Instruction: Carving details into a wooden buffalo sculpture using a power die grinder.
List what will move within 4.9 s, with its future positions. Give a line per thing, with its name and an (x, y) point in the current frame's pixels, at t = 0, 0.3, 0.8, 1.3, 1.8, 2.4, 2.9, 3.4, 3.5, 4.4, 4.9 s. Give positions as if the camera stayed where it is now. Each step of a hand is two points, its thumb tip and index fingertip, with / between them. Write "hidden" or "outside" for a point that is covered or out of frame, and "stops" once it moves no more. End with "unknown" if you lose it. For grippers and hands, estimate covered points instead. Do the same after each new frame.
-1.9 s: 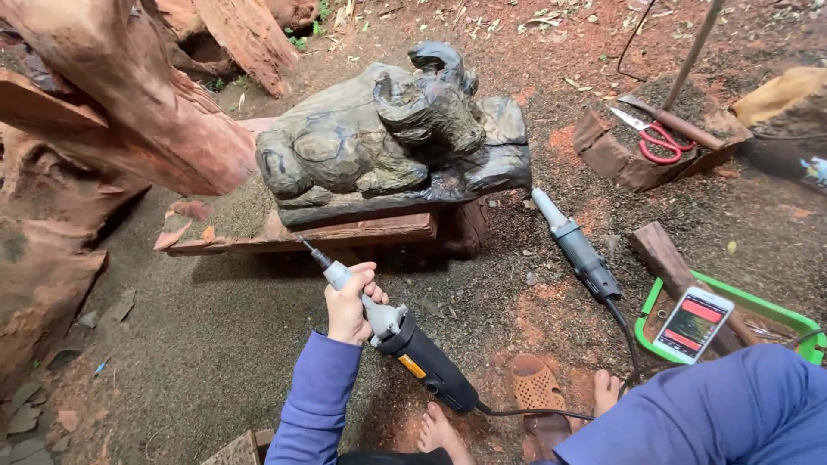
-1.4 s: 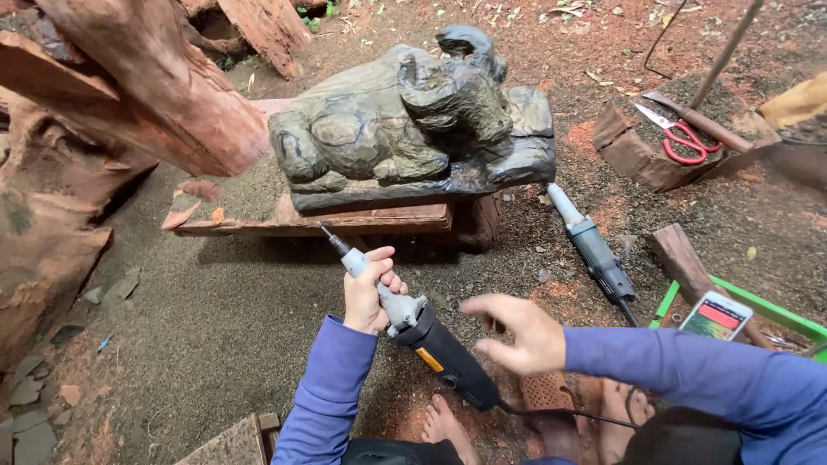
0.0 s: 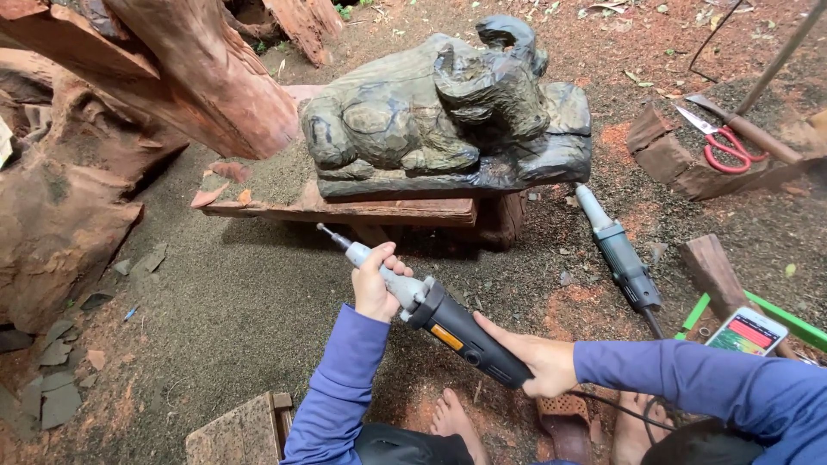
black and silver die grinder with orange label: (429, 305) (474, 329) (518, 312) (688, 274) (704, 337) (685, 331) (656, 332) (572, 351) (549, 343) (647, 260) (620, 267)
wooden buffalo sculpture: (445, 119) (445, 119) (445, 119) (440, 117) (443, 120) (439, 123) (433, 139) stops
left hand: (387, 247)/(385, 251) (448, 261)/(449, 254) (491, 236)/(488, 231) (412, 150)/(371, 171) (435, 170)/(408, 150) (543, 199)/(563, 183) (587, 326)/(593, 283) (560, 248)/(569, 235) (533, 246)/(542, 229) (596, 160)/(593, 156) (597, 180)/(592, 188)
right hand: (525, 380)/(476, 311) (494, 380)/(474, 325) (526, 359)/(516, 320) (689, 342)/(645, 277) (709, 407)/(676, 336) (695, 385)/(633, 359) (675, 380)/(617, 368) (586, 404)/(562, 362) (587, 421)/(566, 349) (714, 380)/(706, 261) (679, 383)/(677, 300)

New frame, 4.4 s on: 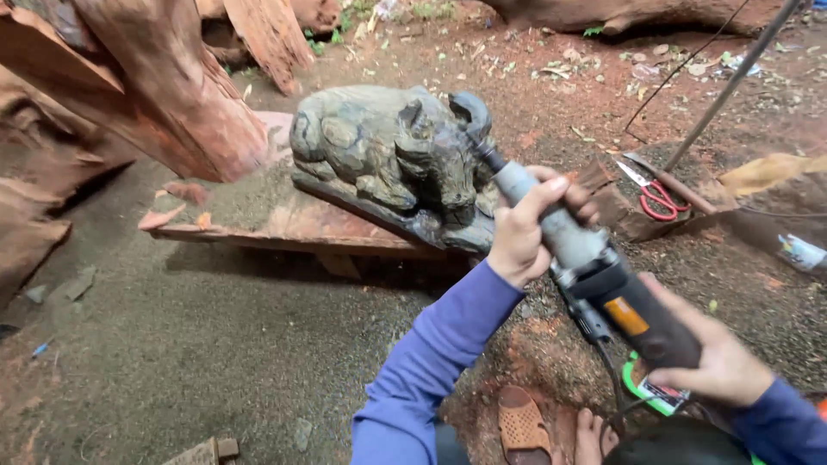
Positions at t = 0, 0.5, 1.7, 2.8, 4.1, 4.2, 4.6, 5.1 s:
black and silver die grinder with orange label: (598, 278) (575, 285) (473, 302) (537, 295) (475, 299) stops
left hand: (558, 187)/(556, 183) (555, 207)/(551, 214) (463, 221)/(468, 215) (230, 353)/(230, 337) (469, 231)/(466, 233) (471, 231)/(469, 228) (472, 233)/(471, 223) (472, 237)/(472, 214)
right hand: (654, 387)/(645, 281) (626, 388)/(623, 314) (497, 361)/(482, 352) (553, 371)/(505, 350) (500, 346)/(482, 353) (499, 347)/(483, 348) (497, 348)/(482, 348) (495, 352)/(480, 354)

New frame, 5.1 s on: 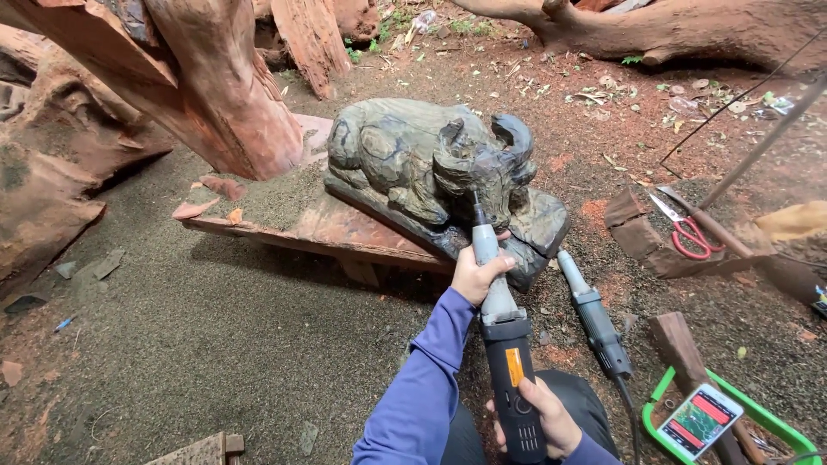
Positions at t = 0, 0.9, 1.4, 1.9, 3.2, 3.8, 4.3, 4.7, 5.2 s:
left hand: (508, 262)/(508, 239) (513, 262)/(512, 243) (511, 267)/(507, 239) (510, 269)/(503, 242) (501, 258)/(504, 250) (514, 268)/(506, 242) (508, 269)/(504, 253) (509, 273)/(500, 243) (489, 257)/(493, 252)
right hand: (523, 382)/(504, 381) (529, 384)/(506, 384) (529, 390)/(509, 389) (528, 392)/(508, 391) (522, 382)/(506, 381) (525, 396)/(506, 392) (521, 396)/(505, 395) (519, 399)/(504, 397) (516, 377)/(500, 386)

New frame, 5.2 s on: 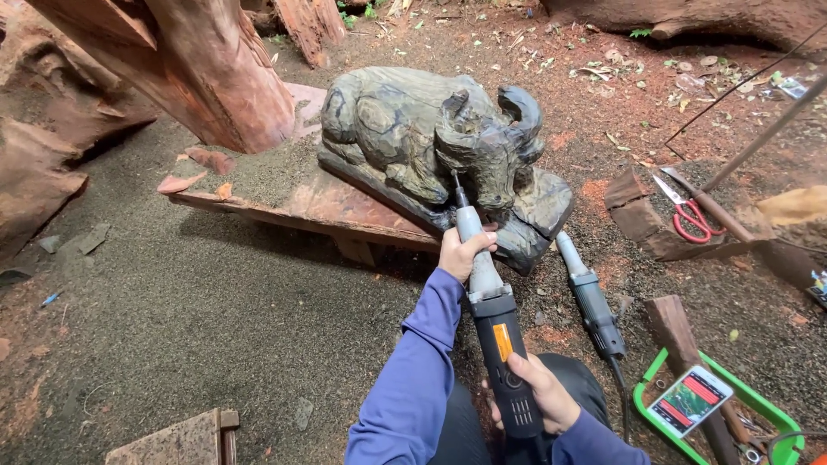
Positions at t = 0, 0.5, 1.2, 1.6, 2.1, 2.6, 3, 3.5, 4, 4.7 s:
black and silver die grinder with orange label: (494, 307) (493, 307) (505, 322) (513, 324) (509, 321) (512, 324) (507, 322) (509, 328) (507, 324) (514, 327)
left hand: (488, 237)/(493, 231) (489, 238)/(493, 231) (508, 251)/(514, 225) (519, 249)/(521, 224) (512, 249)/(519, 220) (512, 252)/(520, 230) (511, 252)/(519, 229) (511, 257)/(522, 244) (508, 253)/(520, 226) (518, 253)/(526, 229)
right hand: (513, 357)/(496, 365) (515, 358)/(495, 368) (528, 379)/(504, 370) (534, 378)/(507, 372) (532, 376)/(508, 370) (533, 378)/(508, 372) (529, 376)/(505, 373) (528, 383)/(506, 376) (532, 378)/(507, 372) (537, 383)/(508, 371)

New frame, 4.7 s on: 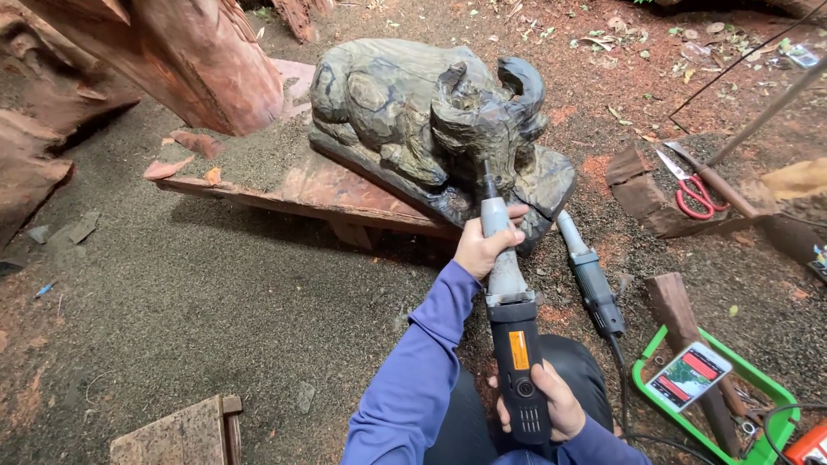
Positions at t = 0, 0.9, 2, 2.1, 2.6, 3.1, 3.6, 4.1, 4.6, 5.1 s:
black and silver die grinder with orange label: (512, 313) (583, 309) (578, 276) (579, 278) (576, 275) (574, 283) (575, 273) stops
left hand: (515, 237)/(523, 212) (581, 224)/(581, 213) (561, 197)/(559, 196) (568, 196)/(571, 198) (569, 196)/(573, 196) (562, 205)/(558, 199) (573, 192)/(567, 196) (567, 196)/(564, 198) stops
right hand: (535, 367)/(506, 356) (611, 422)/(611, 335) (620, 386)/(625, 304) (620, 387)/(625, 305) (608, 385)/(616, 307) (611, 396)/(619, 314) (598, 381)/(613, 299) (595, 380)/(608, 298) stops

